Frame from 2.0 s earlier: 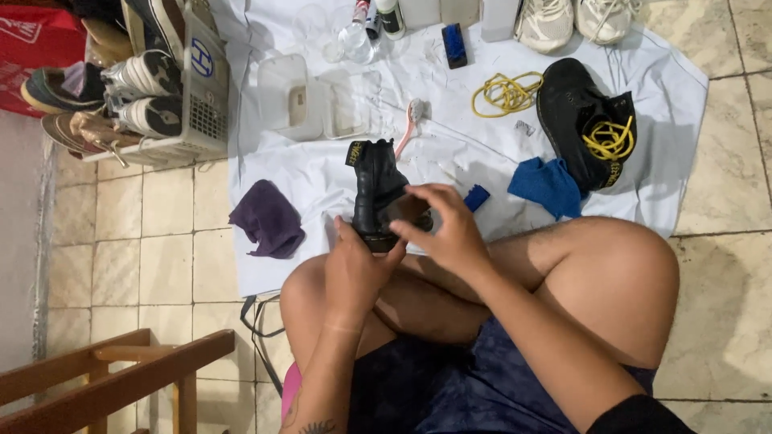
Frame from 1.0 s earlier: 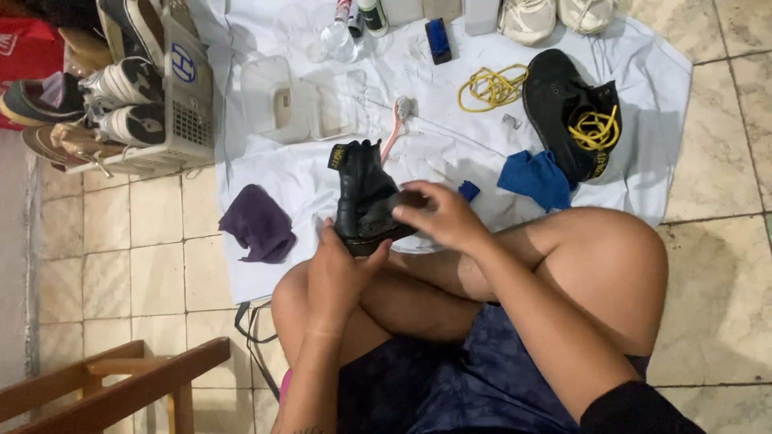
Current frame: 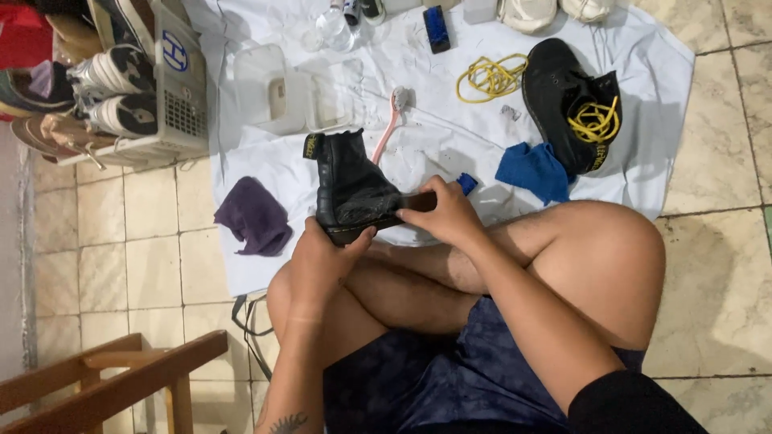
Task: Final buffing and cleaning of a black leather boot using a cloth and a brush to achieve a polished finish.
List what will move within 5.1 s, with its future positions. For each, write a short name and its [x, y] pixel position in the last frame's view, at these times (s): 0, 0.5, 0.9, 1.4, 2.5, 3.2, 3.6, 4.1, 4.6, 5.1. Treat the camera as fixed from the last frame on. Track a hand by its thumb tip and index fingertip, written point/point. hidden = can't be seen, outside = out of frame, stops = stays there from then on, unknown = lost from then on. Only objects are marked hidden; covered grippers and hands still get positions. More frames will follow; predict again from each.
brown wooden shoe brush: [416, 201] [410, 204] [419, 202] [420, 201] [437, 156] [446, 164] stops
blue cloth: [533, 170] [533, 170] [533, 170] [533, 170] [533, 170] [500, 169] [453, 143] [390, 193] [382, 186] [395, 184]
right hand: [399, 214]/[423, 194] [393, 220]/[414, 194] [398, 217]/[419, 194] [404, 216]/[426, 192] [422, 179]/[457, 141] [517, 165]/[526, 147] [471, 153]/[477, 128] [398, 205]/[395, 187] [399, 210]/[390, 188] [403, 190]/[415, 161]

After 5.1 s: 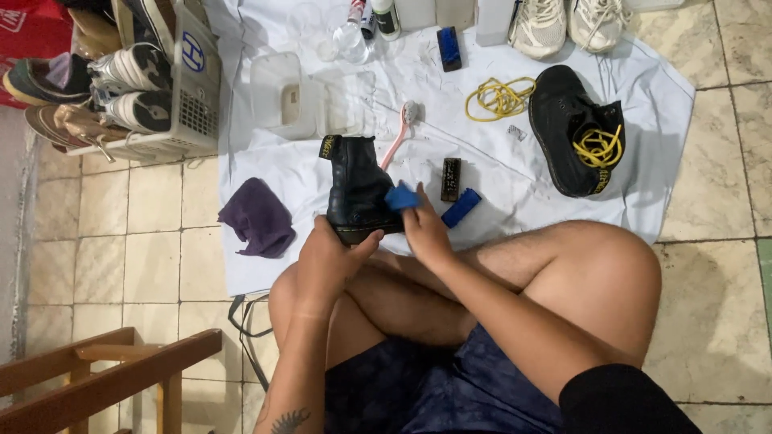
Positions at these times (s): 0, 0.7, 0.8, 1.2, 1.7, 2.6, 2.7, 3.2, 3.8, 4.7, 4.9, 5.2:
blue cloth: [402, 197] [356, 218] [365, 204] [366, 205] [384, 191] [388, 213] [365, 224] [353, 222] [410, 205] [381, 198] [393, 201] [397, 213]
right hand: [407, 202]/[420, 174] [376, 226]/[352, 221] [396, 214]/[380, 204] [398, 218]/[373, 201] [399, 213]/[379, 206] [401, 219]/[396, 214] [387, 222]/[379, 222] [378, 224]/[364, 223] [423, 217]/[419, 211] [399, 220]/[386, 206] [408, 217]/[399, 204] [425, 233]/[410, 211]

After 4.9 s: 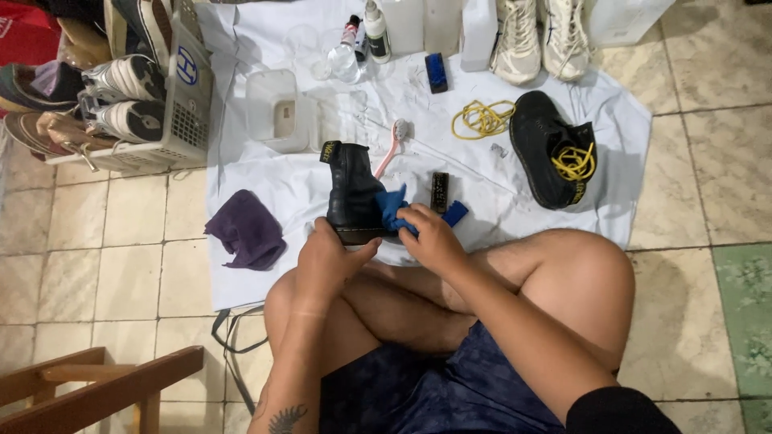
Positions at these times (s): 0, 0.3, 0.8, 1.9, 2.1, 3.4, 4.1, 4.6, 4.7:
black leather boot without laces: [355, 194] [357, 191] [374, 195] [377, 196] [371, 197] [371, 201] [365, 201] stops
blue cloth: [392, 207] [396, 218] [407, 233] [402, 211] [389, 234] [399, 217] [392, 217] [405, 230] [399, 239]
left hand: [380, 244]/[336, 235] [380, 243]/[339, 234] [397, 249]/[355, 232] [401, 249]/[359, 232] [394, 249]/[354, 234] [391, 258]/[352, 243] [385, 257]/[346, 244] stops
right hand: [402, 225]/[394, 213] [419, 240]/[404, 220] [427, 235]/[418, 220] [424, 231]/[411, 219] [419, 239]/[402, 225] [423, 242]/[412, 227] [416, 242]/[398, 230] [419, 237]/[412, 223] [416, 237]/[409, 224]

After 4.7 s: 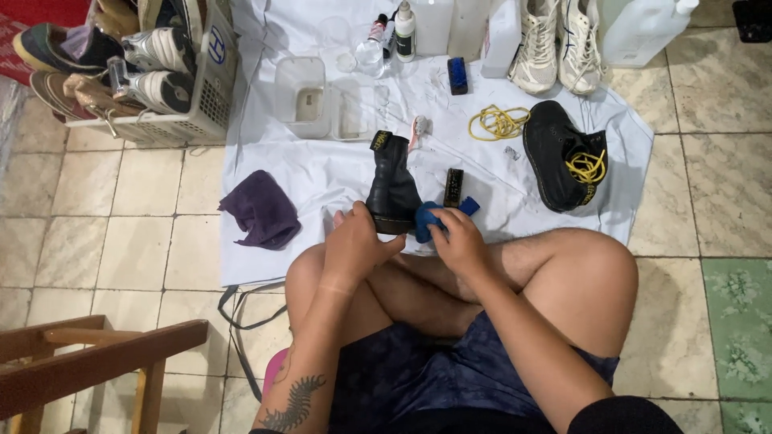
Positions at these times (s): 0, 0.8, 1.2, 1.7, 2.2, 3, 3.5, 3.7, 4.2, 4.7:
black leather boot without laces: [391, 187] [388, 182] [388, 185] [393, 181] [386, 183] [387, 174] [351, 166] [327, 170] [291, 179] [332, 174]
blue cloth: [427, 219] [429, 215] [427, 210] [412, 202] [420, 205] [535, 202] [535, 202] [535, 202] [549, 223] [399, 202]
left hand: [406, 240]/[366, 225] [398, 234]/[358, 220] [395, 238]/[359, 218] [403, 242]/[369, 218] [395, 240]/[361, 217] [390, 201]/[354, 193] [301, 164]/[336, 154] [276, 181]/[305, 161] [233, 190]/[278, 160] [283, 189]/[329, 155]
right hand: [434, 224]/[429, 212] [439, 224]/[430, 211] [434, 215]/[426, 205] [409, 200]/[407, 193] [420, 209]/[421, 196] [470, 218]/[477, 184] [416, 222]/[420, 170] [435, 213]/[448, 153] [516, 208]/[523, 211] [409, 219]/[400, 179]

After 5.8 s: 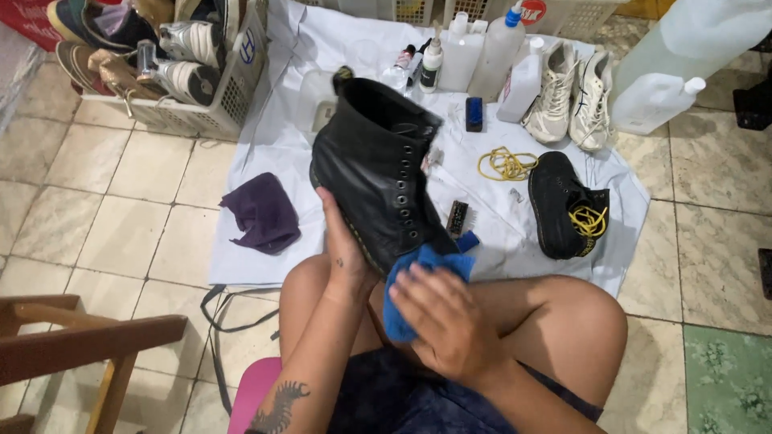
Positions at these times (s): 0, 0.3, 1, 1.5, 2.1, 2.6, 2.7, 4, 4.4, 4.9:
black leather boot without laces: [376, 181] [364, 194] [371, 199] [360, 192] [367, 180] [389, 208] [381, 202] [323, 183] [341, 179] [350, 189]
brown wooden shoe brush: [457, 217] [457, 217] [457, 217] [457, 217] [457, 217] [457, 217] [457, 217] [460, 216] [475, 195] [449, 229]
blue cloth: [420, 283] [480, 262] [437, 274] [461, 283] [451, 248] [473, 234] [474, 243] [546, 251] stops
left hand: [318, 192]/[358, 171] [295, 190]/[344, 175] [320, 200]/[362, 174] [297, 213]/[315, 188] [330, 209]/[330, 182] [321, 201]/[364, 188] [313, 195]/[358, 183] [301, 218]/[283, 190] [333, 195]/[292, 194] [347, 208]/[312, 208]
right hand: [413, 325]/[390, 292] [491, 269]/[489, 251] [428, 296]/[423, 249] [472, 294]/[457, 272] [466, 276]/[445, 250] [479, 234]/[464, 230] [482, 239]/[468, 236] [448, 235]/[469, 230] [481, 193]/[492, 188] [448, 247]/[441, 216]

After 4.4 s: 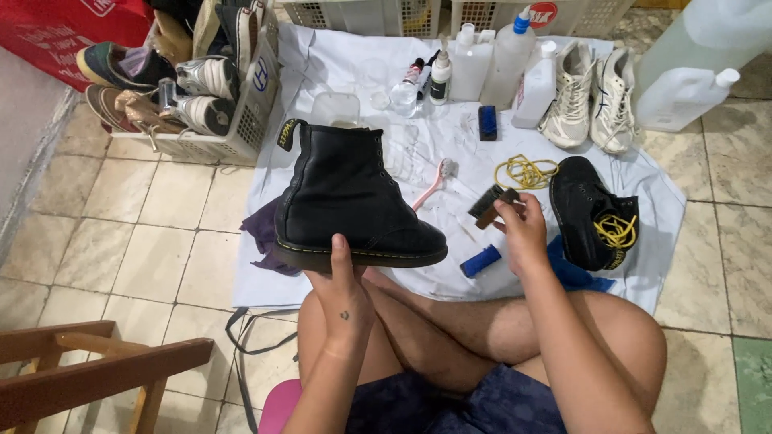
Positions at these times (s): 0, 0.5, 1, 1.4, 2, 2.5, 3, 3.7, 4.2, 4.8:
black leather boot without laces: [347, 205] [357, 213] [359, 208] [348, 208] [344, 210] [356, 217] [355, 227] [359, 232] [333, 217] [319, 227]
brown wooden shoe brush: [492, 205] [465, 248] [439, 267] [442, 253] [448, 255] [462, 246] [441, 282] [455, 256] [456, 283] [469, 245]
left hand: [338, 224]/[300, 221] [354, 235]/[321, 233] [351, 247]/[331, 228] [344, 226]/[326, 234] [323, 240]/[316, 226] [309, 257]/[327, 214] [289, 238]/[328, 211] [284, 228]/[330, 207] [271, 244]/[306, 199] [248, 240]/[289, 207]
right hand: [497, 203]/[509, 196] [462, 266]/[453, 236] [450, 281]/[432, 254] [446, 271]/[437, 240] [447, 270]/[438, 240] [470, 261]/[456, 231] [455, 293]/[436, 266] [463, 276]/[445, 251] [469, 297]/[446, 277] [538, 256]/[538, 236]

